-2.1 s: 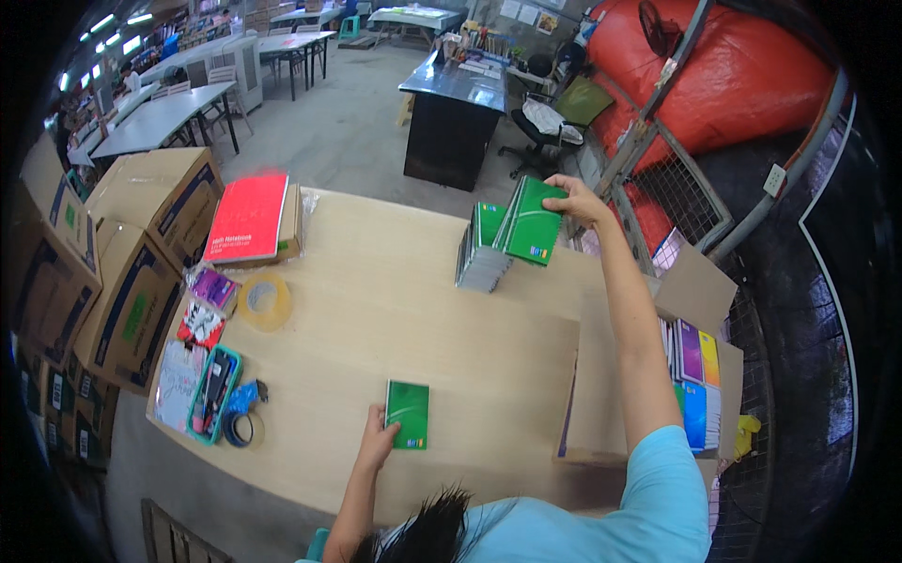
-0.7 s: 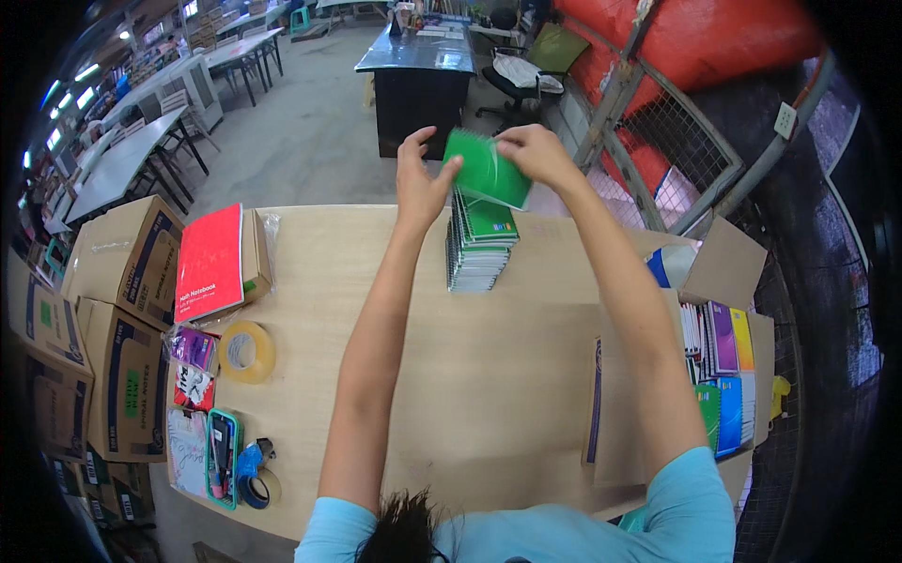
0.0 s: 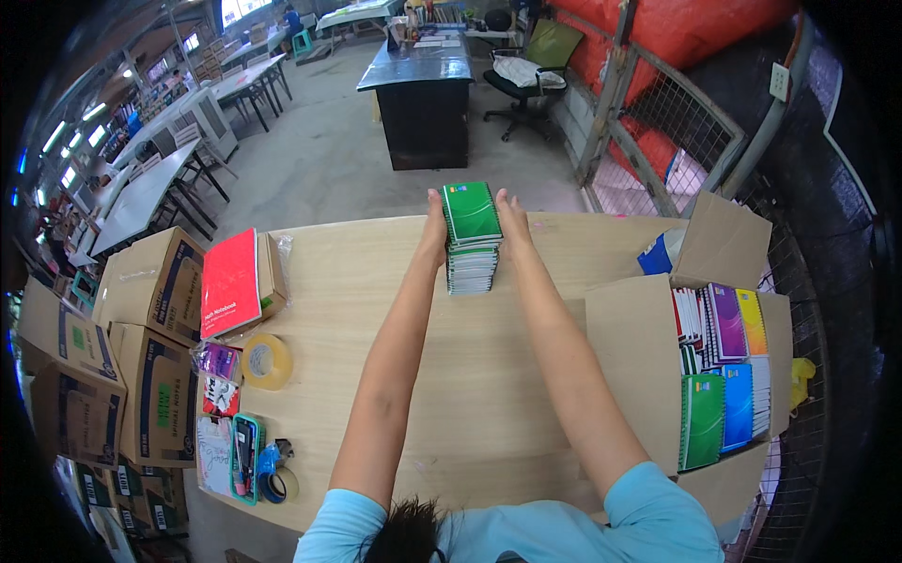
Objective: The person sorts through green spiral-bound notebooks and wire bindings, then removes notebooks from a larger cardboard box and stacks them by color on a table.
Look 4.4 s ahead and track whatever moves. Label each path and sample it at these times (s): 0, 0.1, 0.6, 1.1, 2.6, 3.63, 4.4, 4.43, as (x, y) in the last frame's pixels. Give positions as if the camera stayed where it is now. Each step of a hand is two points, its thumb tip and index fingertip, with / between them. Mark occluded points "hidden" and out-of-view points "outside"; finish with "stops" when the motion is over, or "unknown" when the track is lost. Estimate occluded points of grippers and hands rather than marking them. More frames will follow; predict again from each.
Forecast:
green spiral notebooks: (471, 211) (498, 208) (483, 211) (472, 218) (480, 229) stops
bunch of green spiral notebooks: (702, 419) (702, 419) (702, 419) (702, 419) (699, 420) (695, 418) (462, 411) (460, 397)
left hand: (439, 188)/(468, 194) (453, 184)/(481, 194) (476, 247)/(443, 208) (478, 260)/(446, 220) (595, 411)/(559, 358) (669, 432)/(640, 385) (441, 419)/(433, 398) (441, 415)/(433, 393)
right hand: (508, 195)/(513, 202) (517, 192)/(507, 202) (504, 178)/(495, 180) (499, 183)/(487, 187) (697, 400)/(689, 361) (707, 410)/(712, 325) (458, 412)/(470, 386) (459, 407)/(472, 381)

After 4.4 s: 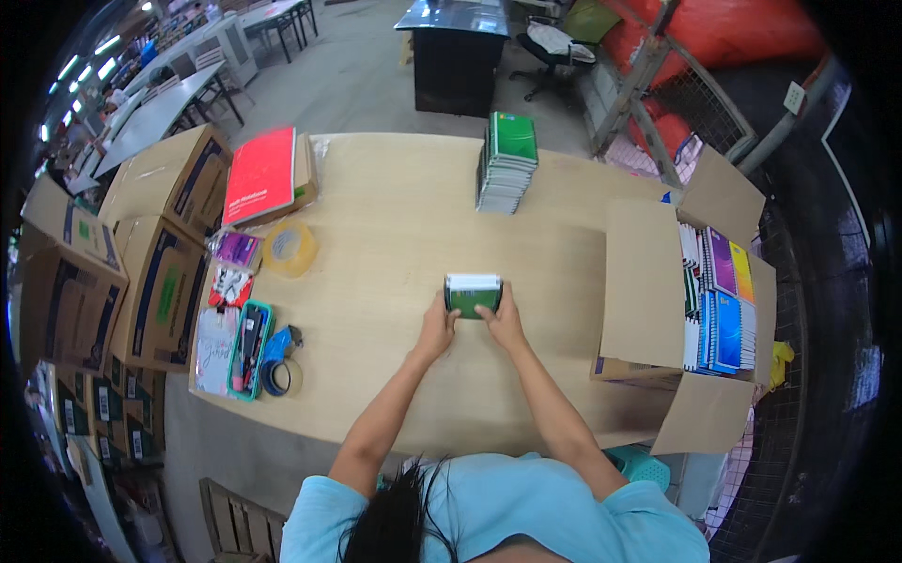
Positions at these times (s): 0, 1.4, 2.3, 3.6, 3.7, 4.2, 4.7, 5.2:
bunch of green spiral notebooks: (474, 296) (510, 135) (511, 127) stops
left hand: (456, 310)/(451, 287) (486, 114)/(493, 129) (693, 264)/(678, 244) (667, 280)/(653, 211) (665, 282)/(651, 212) (676, 273)/(665, 207) (684, 288)/(675, 226) (679, 295)/(667, 238)
right hand: (472, 305)/(487, 281) (527, 109)/(537, 132) (726, 293)/(726, 279) (696, 343)/(698, 313) (694, 342)/(696, 312) (695, 345)/(695, 313) (704, 317)/(698, 303) (675, 268)/(665, 260)

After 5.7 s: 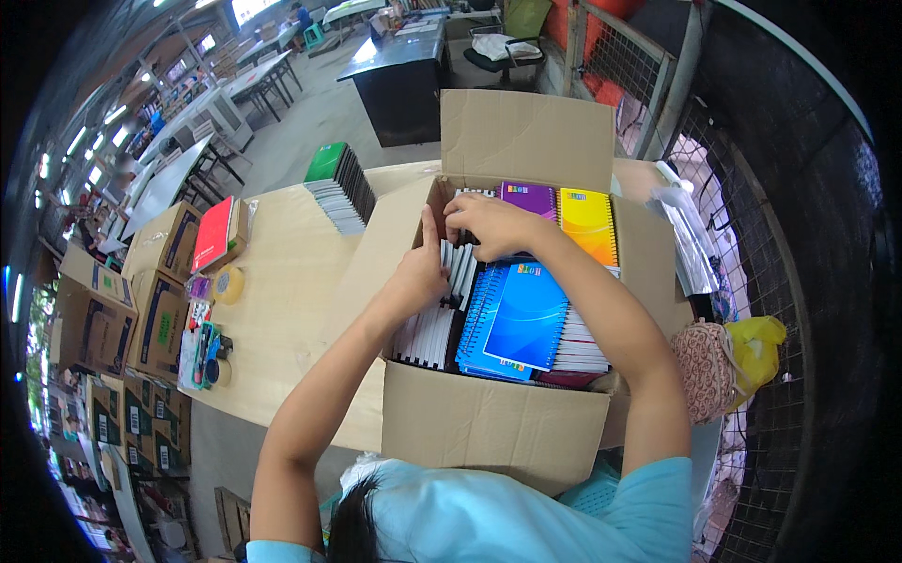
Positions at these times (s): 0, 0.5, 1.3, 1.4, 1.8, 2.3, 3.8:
bunch of green spiral notebooks: (458, 267) (458, 267) (466, 248) (465, 245) (462, 238) (447, 262) (426, 280)
left hand: (447, 270)/(415, 206) (448, 273)/(440, 251) (476, 277)/(439, 222) (476, 268)/(440, 209) (475, 268)/(431, 201) (467, 258)/(425, 186) (429, 259)/(429, 217)
right hand: (486, 252)/(461, 243) (489, 259)/(455, 240) (491, 264)/(452, 199) (492, 265)/(453, 194) (498, 254)/(460, 185) (476, 270)/(436, 217) (487, 245)/(461, 244)

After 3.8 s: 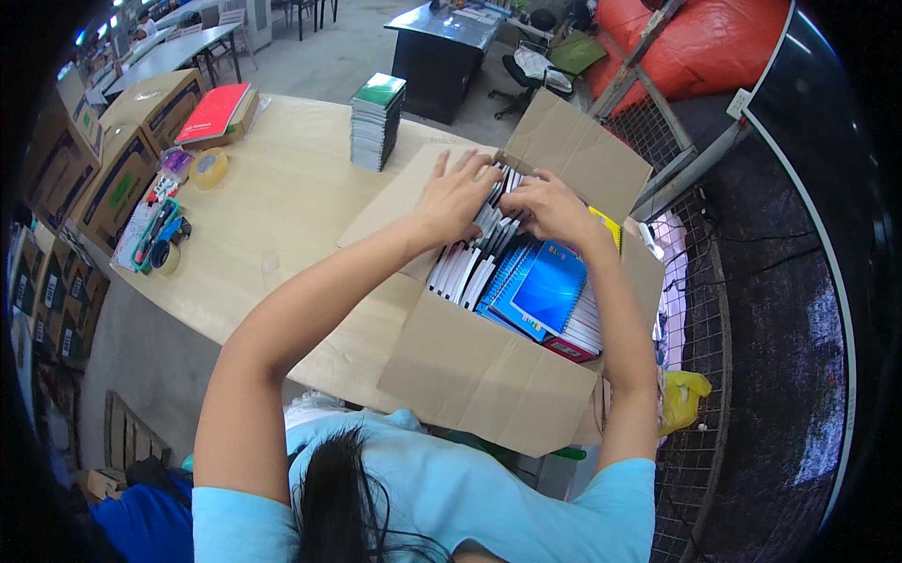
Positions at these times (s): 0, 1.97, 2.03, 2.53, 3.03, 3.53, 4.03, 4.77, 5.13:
bunch of green spiral notebooks: (496, 225) (307, 249) (310, 249) (311, 170) (397, 89) (398, 91) (384, 85) stops
left hand: (475, 213)/(499, 178) (287, 251)/(288, 226) (286, 251)/(288, 227) (297, 175)/(301, 170) (381, 85)/(371, 90) (365, 68)/(369, 85) (367, 158)/(368, 111) (413, 308)/(420, 282) (410, 316)/(424, 284)
right hand: (528, 223)/(510, 212) (313, 261)/(321, 244) (314, 261)/(323, 245) (317, 171)/(336, 155) (401, 87)/(422, 87) (404, 75)/(439, 71) (533, 232)/(520, 220) (477, 294)/(443, 265) (478, 304)/(446, 273)

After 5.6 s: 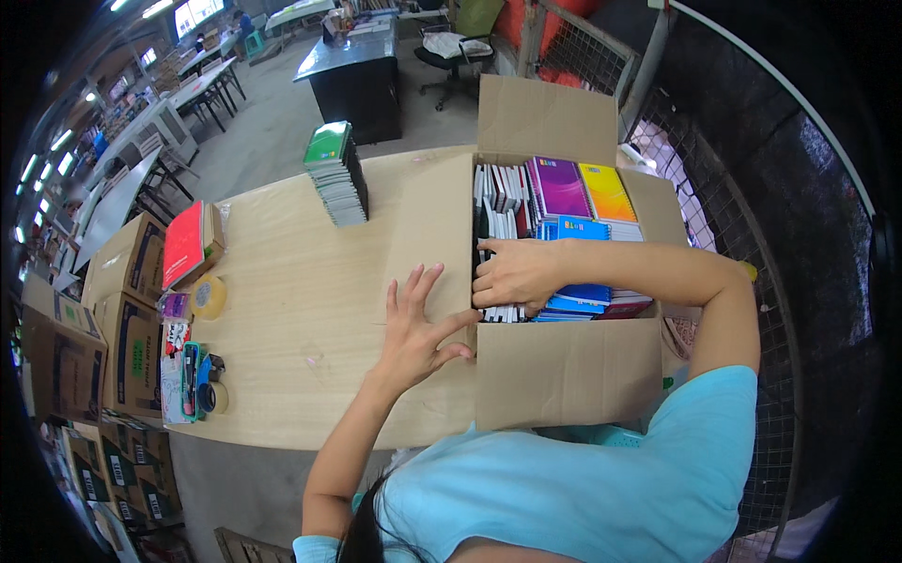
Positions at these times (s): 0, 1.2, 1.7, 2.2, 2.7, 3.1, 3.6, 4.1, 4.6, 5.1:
bunch of red spiral notebooks: (502, 303) (337, 258) (315, 335) (341, 351) (338, 332) (301, 216) (323, 212) (319, 213) (311, 209) (311, 209)
left hand: (477, 355)/(472, 315) (327, 266)/(319, 235) (327, 358)/(293, 317) (349, 373)/(323, 331) (333, 347)/(323, 316) (301, 216)/(301, 224) (320, 212)/(303, 202) (315, 209)/(300, 207) (368, 244)/(353, 195) (445, 289)/(465, 273)
right hand: (525, 307)/(489, 301) (305, 204)/(311, 159) (315, 359)/(318, 305) (334, 372)/(348, 325) (332, 347)/(351, 310) (366, 349)/(378, 311) (365, 351)/(380, 318) (362, 350)/(377, 316) (344, 389)/(331, 363) (549, 242)/(532, 232)

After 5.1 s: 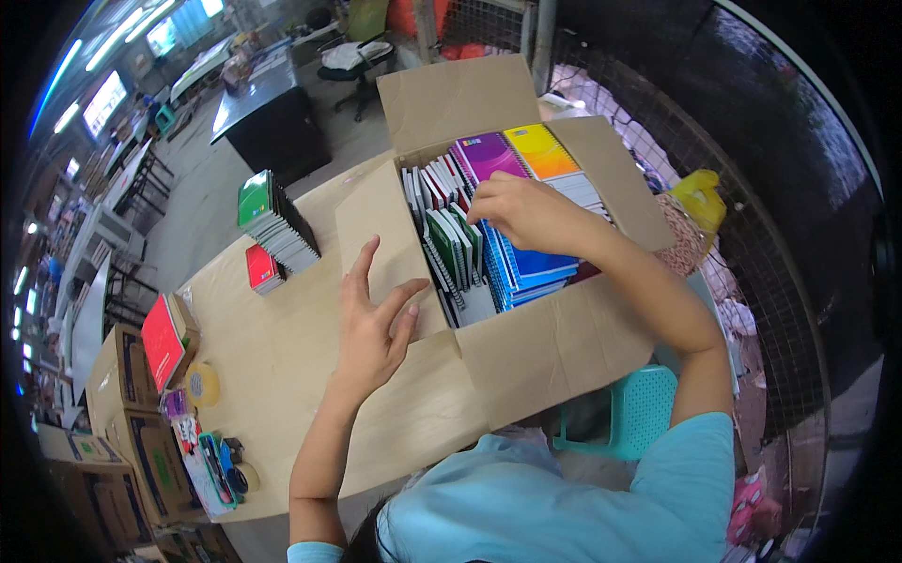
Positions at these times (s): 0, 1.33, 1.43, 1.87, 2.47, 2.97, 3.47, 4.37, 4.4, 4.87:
bunch of green spiral notebooks: (454, 246) (455, 257) (457, 259) (455, 263) (454, 266) (451, 251) (454, 242) (471, 261) (468, 258) (449, 251)
left hand: (408, 309)/(422, 287) (317, 388)/(314, 375) (312, 395)/(309, 382) (315, 396)/(306, 384) (307, 408)/(299, 395) (489, 266)/(407, 218) (457, 260)/(422, 213) (507, 308)/(477, 245) (511, 310)/(480, 249) (515, 285)/(483, 256)
right hand: (497, 224)/(475, 220) (477, 229)/(443, 244) (482, 231)/(441, 248) (465, 236)/(438, 248) (470, 254)/(470, 245) (474, 236)/(441, 240) (457, 157)/(427, 135) (465, 189)/(446, 192) (466, 188)/(448, 190) (461, 179)/(439, 176)

